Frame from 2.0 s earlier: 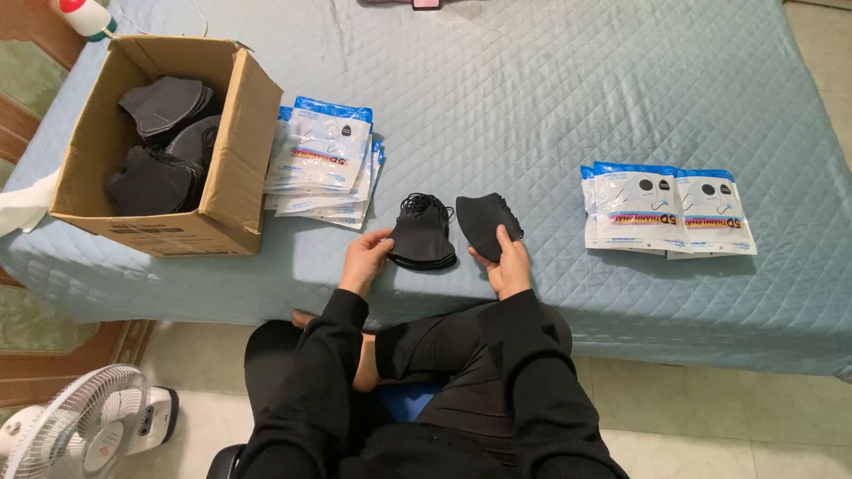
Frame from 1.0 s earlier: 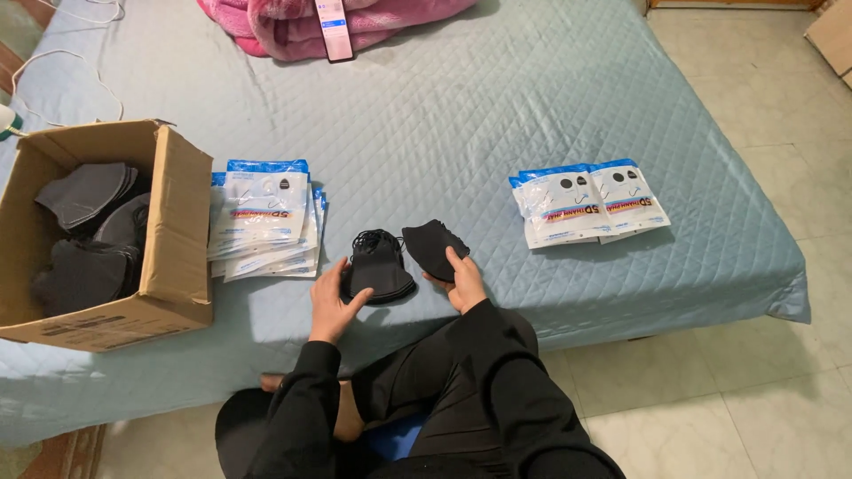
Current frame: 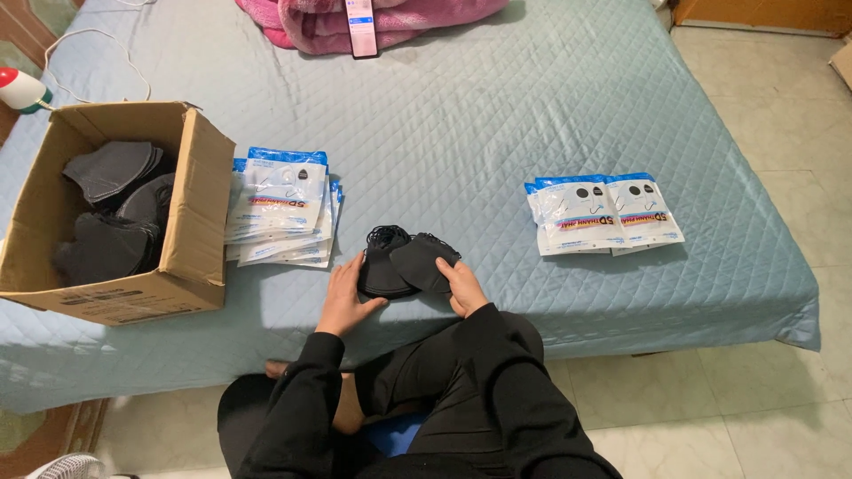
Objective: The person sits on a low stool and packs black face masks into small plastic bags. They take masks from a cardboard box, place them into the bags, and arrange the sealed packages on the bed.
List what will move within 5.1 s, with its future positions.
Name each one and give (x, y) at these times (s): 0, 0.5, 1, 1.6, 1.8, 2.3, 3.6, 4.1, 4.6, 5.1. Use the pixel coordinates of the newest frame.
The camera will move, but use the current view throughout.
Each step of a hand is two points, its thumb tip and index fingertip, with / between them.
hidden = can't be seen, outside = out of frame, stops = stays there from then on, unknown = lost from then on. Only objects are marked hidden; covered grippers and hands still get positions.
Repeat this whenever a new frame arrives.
handful of black face masks: (426, 262) (425, 263) (427, 262) (428, 260) (431, 259) (423, 256) (448, 247) (442, 248) (437, 251) (413, 267)
left hand: (386, 303)/(361, 249) (385, 302)/(362, 250) (384, 302)/(360, 249) (389, 298)/(368, 250) (389, 298)/(367, 249) (382, 278)/(359, 242) (356, 273)/(356, 263) (356, 276)/(356, 264) (365, 279)/(347, 257) (389, 295)/(363, 253)
right hand: (438, 258)/(431, 253) (438, 258)/(433, 253) (440, 257)/(436, 252) (442, 257)/(438, 253) (443, 254)/(441, 250) (433, 255)/(432, 246) (462, 242)/(459, 240) (457, 245)/(454, 242) (458, 241)/(449, 244) (432, 254)/(424, 257)

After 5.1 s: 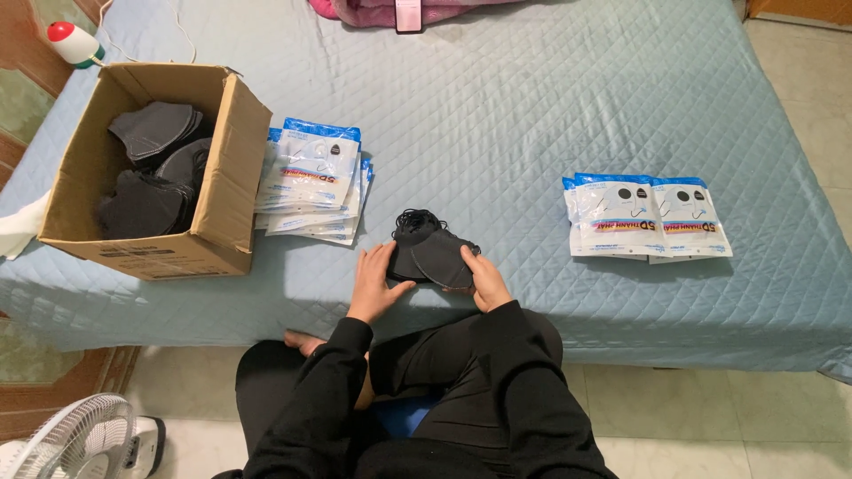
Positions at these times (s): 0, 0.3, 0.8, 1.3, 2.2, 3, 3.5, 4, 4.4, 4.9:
handful of black face masks: (443, 258) (455, 247) (441, 256) (441, 262) (479, 240) (475, 239) (452, 248) (437, 256) (441, 261) (468, 249)
left hand: (417, 284)/(395, 239) (409, 275)/(387, 239) (416, 266)/(402, 236) (405, 269)/(408, 262) (382, 256)/(384, 249) (382, 259)/(385, 250) (371, 255)/(373, 244) (401, 263)/(398, 249) (405, 270)/(405, 261) (389, 265)/(391, 258)
right hand: (464, 246)/(456, 249) (478, 241)/(468, 241) (460, 250)/(452, 254) (458, 248)/(449, 250) (505, 239)/(498, 238) (502, 237)/(492, 233) (477, 239)/(464, 236) (462, 244)/(452, 253) (462, 246)/(453, 254) (478, 241)/(472, 243)

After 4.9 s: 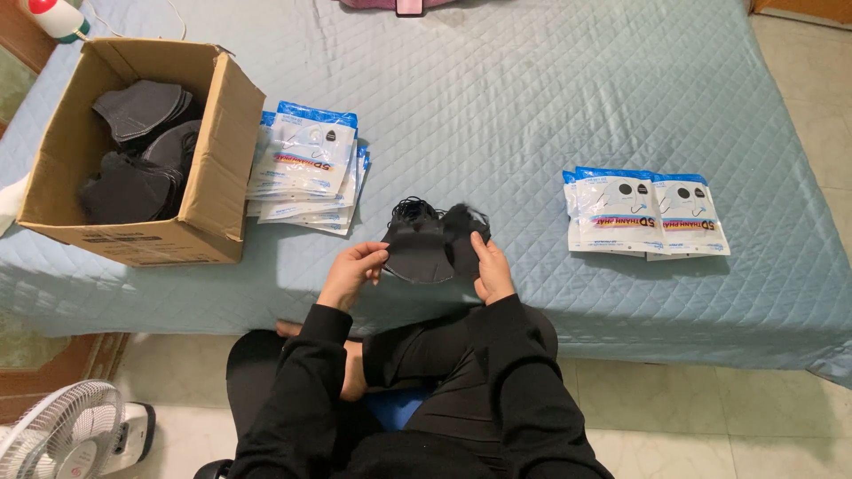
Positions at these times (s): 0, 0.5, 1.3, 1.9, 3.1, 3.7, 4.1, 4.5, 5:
handful of black face masks: (466, 239) (479, 233) (473, 228) (472, 228) (443, 244) (444, 243) (443, 244) (463, 233) (485, 229)
single black face mask: (419, 254) (414, 231) (414, 239) (416, 241) hidden hidden hidden hidden hidden
single black face mask: hidden hidden hidden hidden hidden hidden hidden (432, 241) (412, 236)
left hand: (385, 254)/(387, 246) (382, 236)/(383, 226) (380, 242)/(382, 231) (412, 267)/(409, 242) (412, 247)/(409, 233) (411, 250)/(407, 227) (406, 257)/(408, 240) (399, 254)/(400, 245) (382, 248)/(383, 237)
right hand: (476, 231)/(470, 233) (507, 225)/(492, 228) (506, 223)/(485, 223) (500, 225)/(485, 222) (463, 236)/(454, 236) (460, 236)/(452, 237) (460, 237)/(452, 235) (478, 232)/(473, 231) (505, 227)/(499, 229)

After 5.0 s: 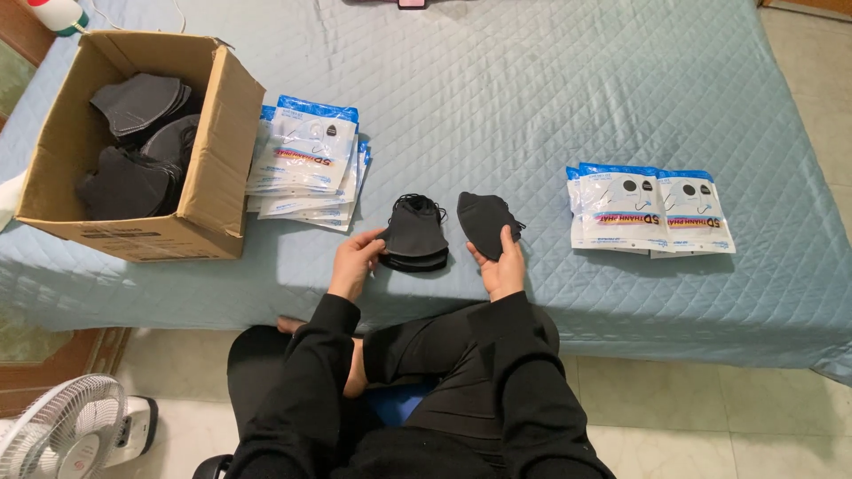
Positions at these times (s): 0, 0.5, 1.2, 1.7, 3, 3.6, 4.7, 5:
handful of black face masks: (487, 224) (483, 224) (469, 224) (439, 236) (481, 224) (478, 225) (438, 237) (440, 239)
single black face mask: hidden hidden hidden hidden (375, 196) (413, 234) hidden hidden
left hand: (383, 243)/(384, 232) (378, 244)/(379, 232) (378, 243)/(375, 227) (408, 248)/(396, 219) (357, 222)/(353, 214) (383, 248)/(383, 231) (409, 249)/(402, 224) (406, 246)/(406, 237)
right hand: (508, 222)/(501, 223) (505, 222)/(497, 222) (498, 220)/(481, 221) (463, 230)/(452, 231) (500, 224)/(495, 223) (498, 224)/(493, 224) (457, 235)/(450, 233) (453, 237)/(447, 234)

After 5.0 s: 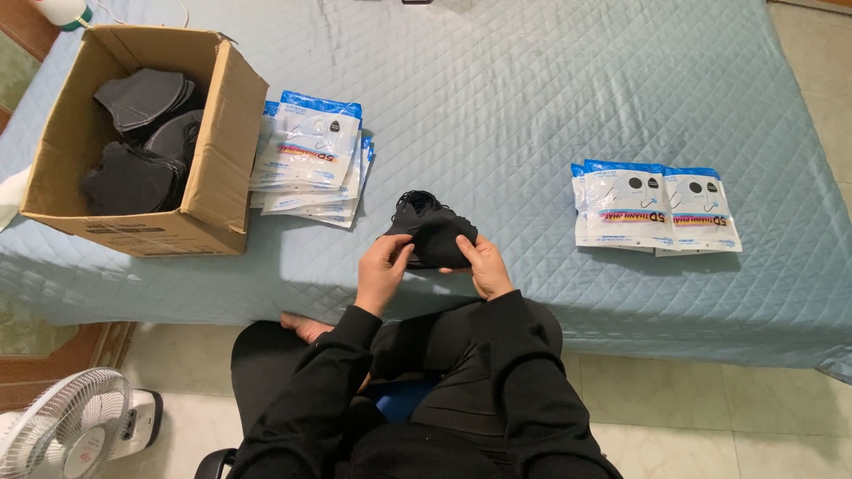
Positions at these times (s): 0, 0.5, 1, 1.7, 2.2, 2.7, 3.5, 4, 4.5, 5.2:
handful of black face masks: (443, 238) (469, 234) (478, 224) (424, 218) hidden hidden hidden hidden hidden hidden
stack of black face masks: (410, 220) (410, 220) (410, 220) (410, 220) (471, 254) (507, 262) (426, 308) (364, 297) (297, 240) (274, 229)
single black face mask: (439, 239) (416, 222) (417, 234) hidden hidden hidden hidden hidden hidden hidden
left hand: (410, 245)/(410, 236) (380, 229)/(379, 229) (385, 243)/(383, 232) (391, 228)/(391, 214) (413, 246)/(391, 230) (417, 253)/(409, 239) (444, 289)/(434, 232) (421, 276)/(411, 247) (385, 234)/(370, 217) (378, 237)/(365, 222)
right hand: (457, 236)/(451, 234) (479, 226)/(472, 229) (496, 222)/(490, 224) (480, 219)/(465, 214) (436, 256)/(446, 231) (432, 254)/(447, 239) (424, 269)/(427, 264) (436, 247)/(430, 239) (433, 230)/(428, 219) (335, 207)/(330, 194)

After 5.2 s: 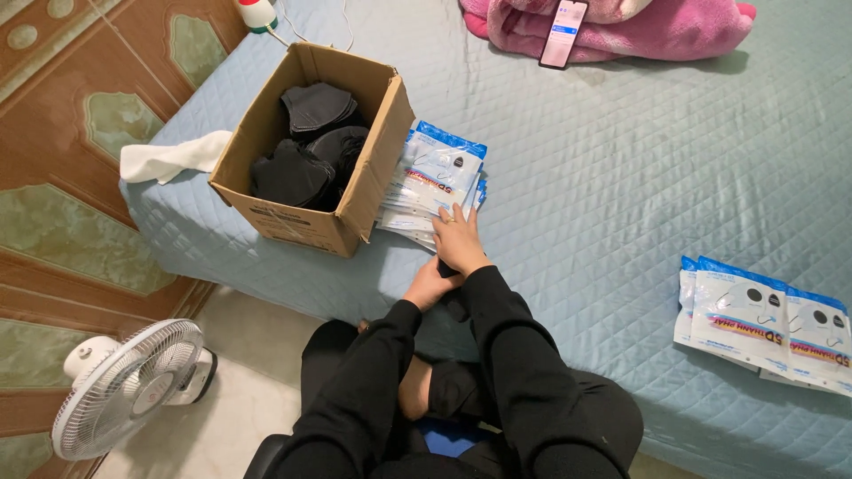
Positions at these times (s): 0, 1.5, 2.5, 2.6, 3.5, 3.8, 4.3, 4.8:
stack of black face masks: (453, 282) (460, 281) (462, 284) (462, 287) (471, 287) (472, 284) (480, 320) (493, 334)
white and blue plastic bag: (441, 168) (492, 198) (491, 206) (490, 208) (508, 210) (536, 238) (546, 293) (549, 295)
bunch of white and blue plastic bags: (433, 184) (449, 196) stops
left hand: (472, 278)/(459, 258) (475, 274)/(462, 255) (476, 280)/(462, 257) (477, 280)/(462, 258) (481, 279)/(465, 258) (481, 277)/(466, 254) (482, 308)/(473, 287) (491, 317)/(485, 299)
right hand: (434, 235)/(431, 221) (453, 234)/(469, 215) (468, 235)/(475, 236) (474, 234)/(477, 237) (491, 232)/(492, 240) (545, 271)/(550, 283) (516, 322)/(524, 327) (521, 323)/(521, 318)

